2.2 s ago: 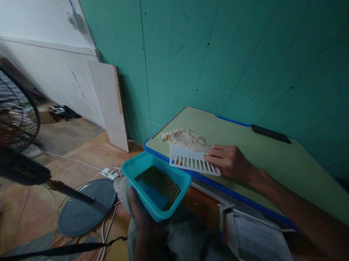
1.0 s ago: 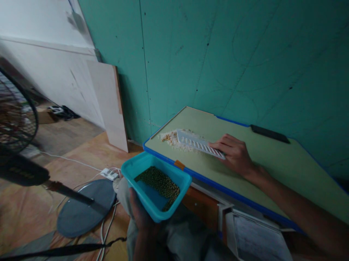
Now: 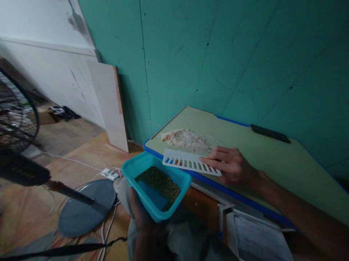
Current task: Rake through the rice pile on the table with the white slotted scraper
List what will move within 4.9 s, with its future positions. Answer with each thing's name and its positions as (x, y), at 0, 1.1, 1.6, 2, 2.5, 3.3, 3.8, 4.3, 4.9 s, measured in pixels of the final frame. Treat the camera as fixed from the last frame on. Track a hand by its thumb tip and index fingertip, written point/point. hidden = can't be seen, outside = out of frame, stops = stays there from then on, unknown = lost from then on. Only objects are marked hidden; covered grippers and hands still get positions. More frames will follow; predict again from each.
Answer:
white slotted scraper: (191, 162) (189, 153) (191, 150) (203, 132) (194, 151) (193, 160) (191, 166) (190, 156) (188, 153)
right hand: (215, 164)/(198, 161) (212, 154)/(198, 152) (212, 152)/(200, 148) (211, 139)/(211, 139) (209, 154)/(203, 152) (211, 168)/(202, 162) (211, 174)/(200, 169) (210, 162)/(199, 159) (209, 156)/(199, 154)

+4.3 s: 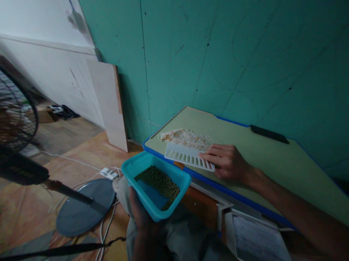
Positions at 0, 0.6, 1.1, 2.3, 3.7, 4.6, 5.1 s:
white slotted scraper: (189, 156) (188, 153) (187, 150) (213, 120) (199, 133) (196, 142) (189, 147)
right hand: (209, 161)/(198, 159) (208, 156)/(198, 154) (206, 155)/(198, 150) (221, 131)/(220, 132) (210, 139)/(212, 137) (206, 147)/(211, 144) (200, 153)/(203, 147)

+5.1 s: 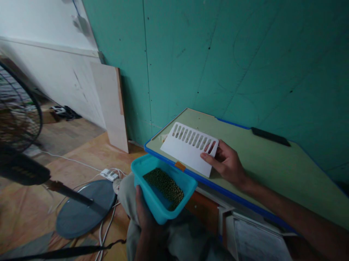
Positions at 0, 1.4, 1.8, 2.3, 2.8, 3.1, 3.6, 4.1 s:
white slotted scraper: (190, 149) (197, 137) (192, 137) (189, 139) (183, 132) (181, 135) (180, 137) (179, 138)
left hand: (140, 184)/(147, 178) (140, 185)/(147, 176) (141, 183)/(148, 175) (141, 183)/(146, 176) (138, 187)/(145, 177) (138, 187)/(144, 179) (133, 188)/(140, 178) unknown
right hand: (202, 155)/(205, 149) (206, 142)/(210, 139) (203, 145)/(207, 142) (201, 147)/(206, 145) (190, 136)/(195, 136) (191, 137)/(196, 136) stops

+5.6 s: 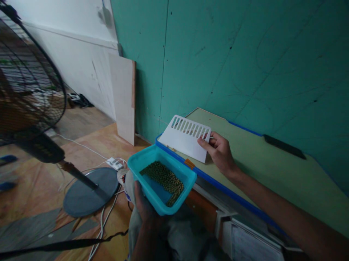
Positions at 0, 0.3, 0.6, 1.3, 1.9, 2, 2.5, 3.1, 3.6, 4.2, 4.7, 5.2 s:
white slotted scraper: (185, 138) (188, 137) (184, 139) (185, 140) (175, 153) (175, 153) (195, 129) (198, 133) (200, 133) (196, 136) (194, 135) (191, 135)
right hand: (198, 140)/(200, 137) (200, 138)/(202, 138) (196, 144)/(198, 139) (194, 149)/(197, 145) (189, 167)/(187, 164) (189, 167)/(187, 165) (201, 142)/(201, 145) (205, 140)/(205, 144) (208, 141)/(207, 143) (206, 144)/(205, 145) (203, 143)/(202, 143) (199, 144)/(199, 146)

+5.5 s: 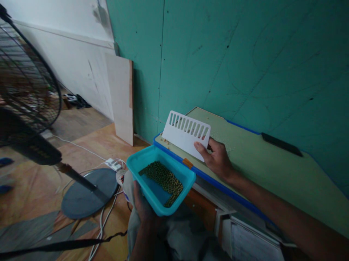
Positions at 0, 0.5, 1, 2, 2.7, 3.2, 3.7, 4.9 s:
white slotted scraper: (187, 135) (183, 135) (182, 136) (181, 136) (181, 139) (181, 140) (194, 132) (202, 133)
left hand: (138, 179)/(147, 171) (138, 178)/(147, 171) (138, 178)/(148, 170) (135, 179)/(143, 173) (137, 179)/(144, 171) (137, 178)/(144, 172) (137, 178)/(146, 170) (134, 179)/(140, 173)
right hand: (195, 145)/(194, 145) (193, 147)/(191, 146) (193, 147)/(190, 145) (192, 148)/(189, 147) (191, 153)/(188, 152) (191, 152)/(188, 153) (200, 140)/(203, 148) (213, 140)/(211, 142)

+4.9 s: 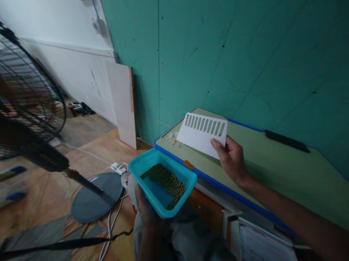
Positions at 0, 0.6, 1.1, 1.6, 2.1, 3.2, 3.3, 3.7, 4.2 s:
white slotted scraper: (202, 134) (200, 135) (198, 136) (197, 138) (195, 140) (200, 140) (199, 138) (194, 140) (194, 139)
left hand: (137, 182)/(143, 177) (142, 182)/(149, 172) (141, 182)/(145, 175) (142, 182)/(147, 174) stops
right hand: (213, 141)/(211, 142) (211, 141)/(209, 143) (209, 143)/(207, 145) (209, 144)/(206, 146) (208, 146)/(206, 148) (214, 144)/(213, 147) (212, 144)/(211, 149) (207, 147)/(205, 149) (207, 146)/(206, 149)

